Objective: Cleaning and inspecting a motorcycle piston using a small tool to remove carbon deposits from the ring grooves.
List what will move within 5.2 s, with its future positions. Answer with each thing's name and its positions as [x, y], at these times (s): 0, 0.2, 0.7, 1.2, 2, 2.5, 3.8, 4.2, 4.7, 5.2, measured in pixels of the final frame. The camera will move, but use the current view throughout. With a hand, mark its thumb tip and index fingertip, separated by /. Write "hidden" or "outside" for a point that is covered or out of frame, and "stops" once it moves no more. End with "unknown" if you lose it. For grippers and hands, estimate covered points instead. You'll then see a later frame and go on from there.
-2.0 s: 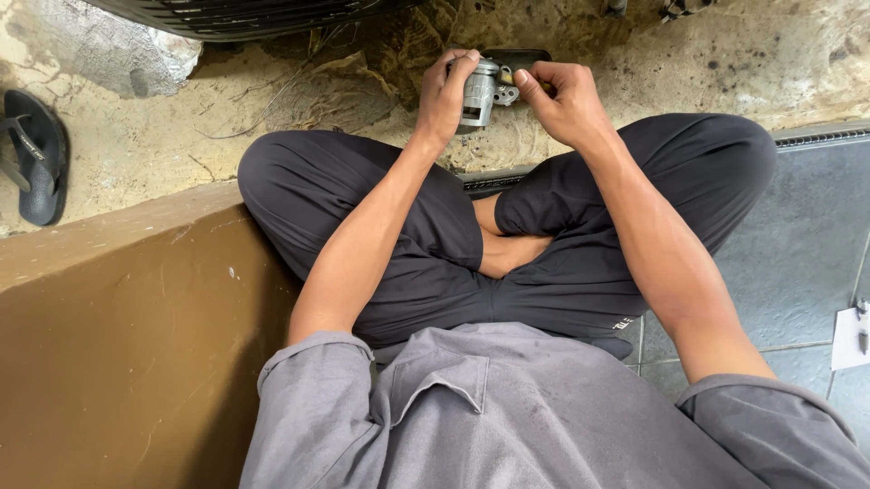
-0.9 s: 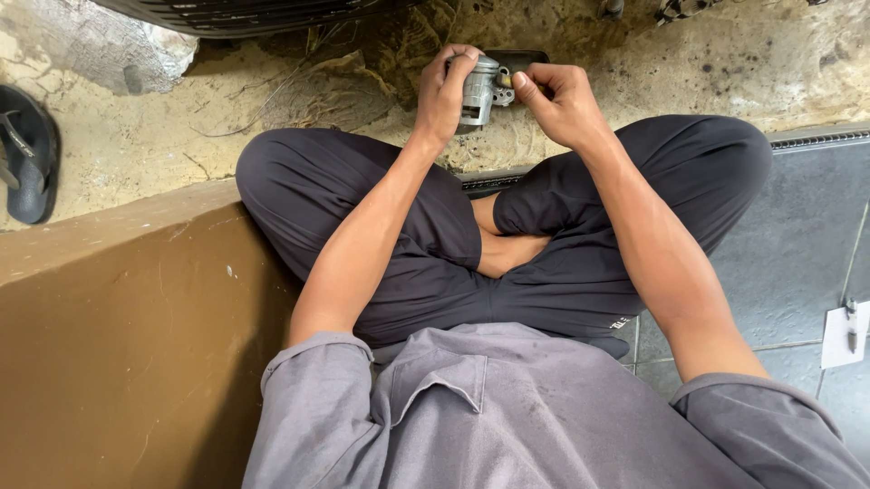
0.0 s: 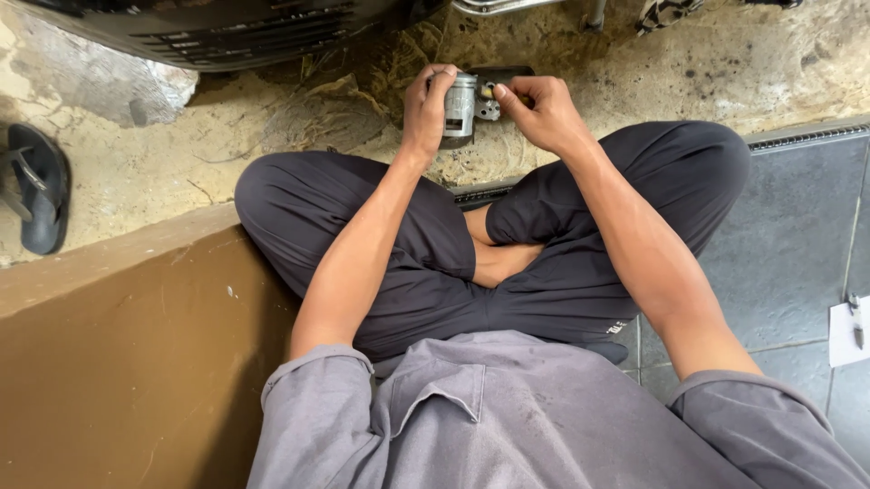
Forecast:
small yellow-handled brush: [518, 96] [520, 96] [520, 98] [520, 93] [519, 90] [514, 100] [513, 100] [510, 117] [517, 97] [513, 106]
left hand: [450, 75]/[464, 78] [455, 76]/[465, 78] [467, 80]/[462, 73] [488, 101]/[460, 70] [487, 105]/[459, 72] [460, 71]/[464, 70] stops
right hand: [496, 92]/[501, 113] [500, 91]/[502, 114] [499, 91]/[502, 116] [502, 86]/[507, 110] [501, 82]/[504, 106] [492, 96]/[499, 115] [490, 97]/[499, 118] [487, 114]/[497, 132] [496, 91]/[503, 114] [493, 101]/[502, 121]

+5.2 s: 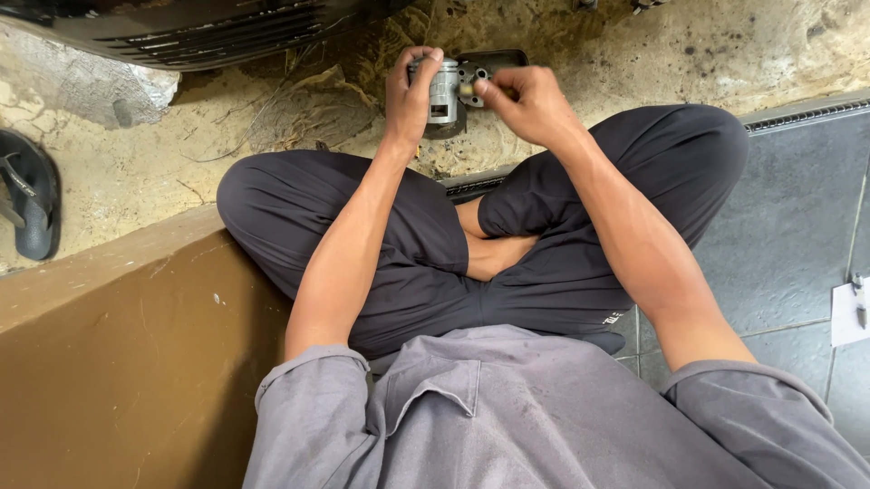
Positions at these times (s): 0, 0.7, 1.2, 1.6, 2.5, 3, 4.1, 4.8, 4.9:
small yellow-handled brush: [499, 91] [500, 82] [495, 100] [498, 85] [496, 92] [491, 106] [502, 79] [499, 92] [492, 111]
right hand: [478, 87]/[489, 106] [480, 77]/[488, 101] [472, 96]/[481, 114] [477, 84]/[491, 106] [474, 90]/[487, 107] [471, 103]/[483, 122] [481, 75]/[488, 91] [475, 94]/[484, 109] [471, 110]/[481, 123]

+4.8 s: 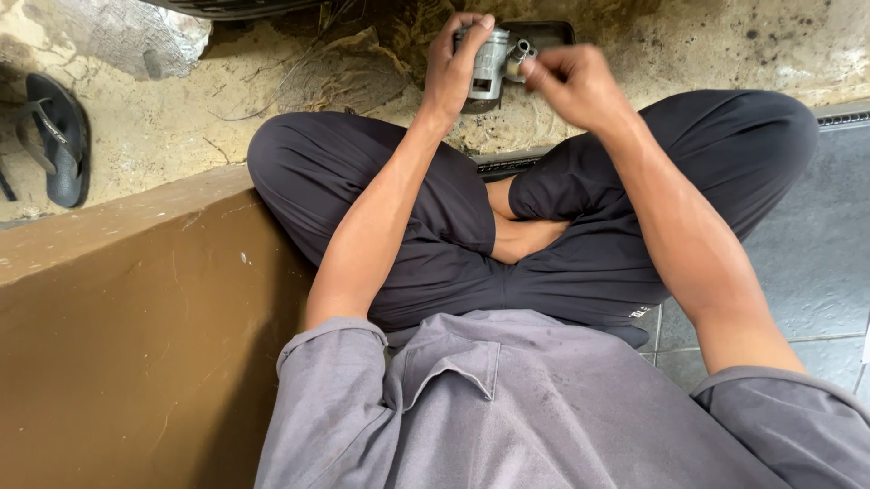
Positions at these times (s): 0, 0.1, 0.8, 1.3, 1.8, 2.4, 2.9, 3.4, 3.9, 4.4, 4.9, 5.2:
small yellow-handled brush: [546, 71] [537, 91] [549, 66] [547, 69] [553, 55] [552, 51] [546, 60] [536, 77] [549, 54] [533, 74] [534, 73] [542, 63]
left hand: [488, 31]/[493, 27] [485, 30]/[490, 26] [485, 21]/[494, 26] [466, 21]/[497, 21] [485, 27]/[502, 11] [482, 30]/[496, 16] [480, 29]/[488, 3] [480, 31]/[492, 24] [482, 30]/[493, 14] [480, 29]/[483, 5] [490, 35]/[481, 7] [488, 33]/[491, 26]
right hand: [520, 71]/[528, 88] [514, 88]/[522, 103] [526, 62]/[533, 81] [527, 65]/[533, 85] [529, 50]/[533, 75] [526, 47]/[537, 74] [522, 52]/[530, 77] [514, 73]/[529, 97] [523, 49]/[532, 74] [510, 69]/[523, 90] [509, 69]/[523, 95] [518, 58]/[529, 83]

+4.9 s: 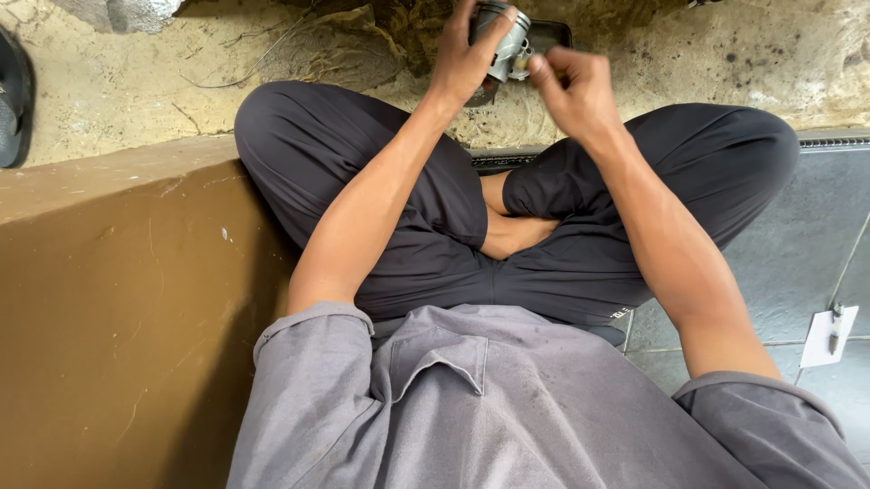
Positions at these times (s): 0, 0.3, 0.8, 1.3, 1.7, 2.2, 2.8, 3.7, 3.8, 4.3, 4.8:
small yellow-handled brush: [552, 71] [561, 61] [559, 61] [557, 65] [545, 82] [570, 40] [573, 42] [572, 46] [574, 46] [571, 58] [568, 53]
left hand: [514, 23]/outside [514, 21]/[513, 15] [506, 15]/outside [506, 16]/[510, 8] [506, 12]/[510, 4] [510, 17]/[518, 13] [539, 54]/[525, 25] [537, 59]/[524, 23] [539, 62]/[522, 20] [524, 69]/[514, 11] [526, 81]/[525, 34]
right hand: [527, 62]/[537, 91] [538, 52]/[544, 80] [534, 52]/[536, 75] [533, 57]/[540, 84] [522, 73]/[536, 94] [554, 27]/[557, 58] [556, 30]/[556, 60] [555, 34]/[549, 62] [557, 34]/[551, 60] [545, 48]/[550, 74] [551, 41]/[557, 71]

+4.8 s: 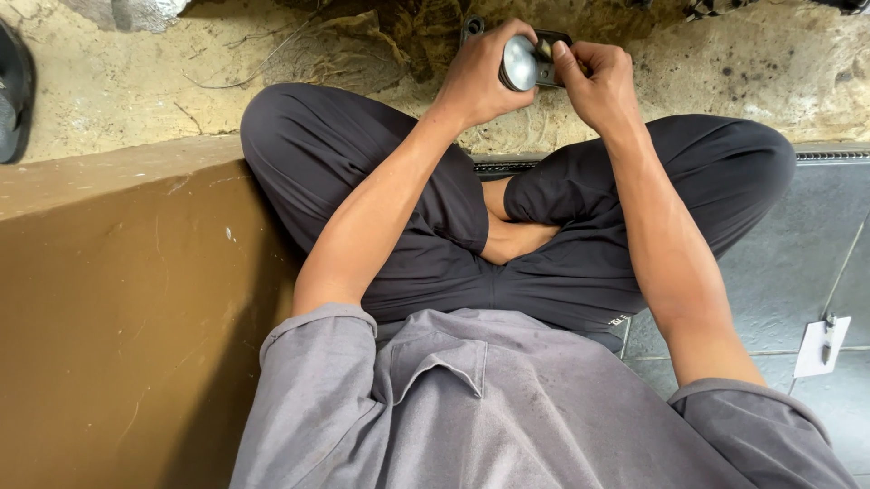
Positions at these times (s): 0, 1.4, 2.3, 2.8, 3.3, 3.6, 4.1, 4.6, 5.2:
silver metal piston: [517, 62] [509, 81] stops
small yellow-handled brush: [574, 61] [560, 82] [568, 80] [561, 90] [564, 87] [569, 82] [567, 79] [572, 70] [568, 81]
left hand: [531, 88]/[532, 42] [504, 109]/[518, 60] [503, 109]/[517, 63] [503, 108]/[519, 57] [512, 97]/[517, 64] [514, 97]/[520, 61] [510, 109]/[519, 59] [521, 101]/[519, 48] [523, 110]/[520, 56]
right hand: [557, 48]/[562, 78] [535, 78]/[544, 95] [534, 69]/[543, 87] [532, 89]/[538, 95] [531, 83]/[539, 96] [539, 74]/[545, 87] [539, 70]/[545, 95] [540, 69]/[548, 86] [540, 82]/[547, 96]

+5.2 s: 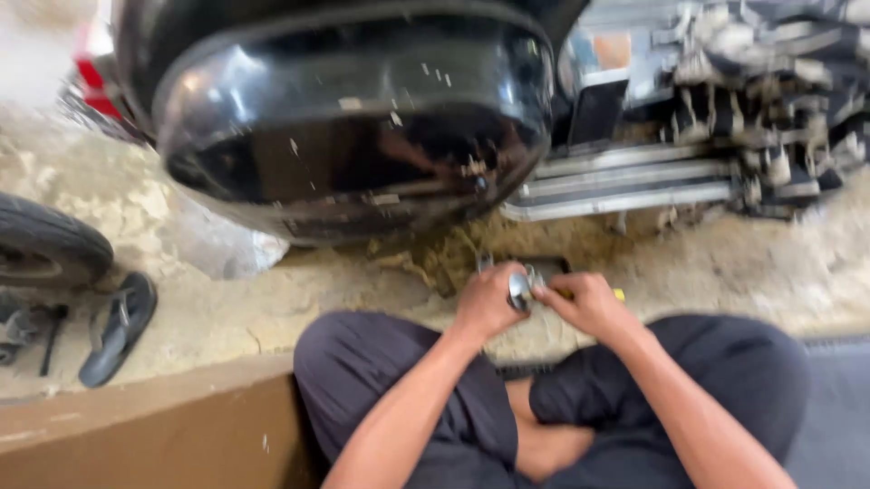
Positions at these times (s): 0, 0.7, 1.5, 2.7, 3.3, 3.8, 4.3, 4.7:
left hand: [534, 315]/[524, 275] [540, 306]/[526, 271] [539, 303]/[524, 268] [535, 300]/[520, 262] stops

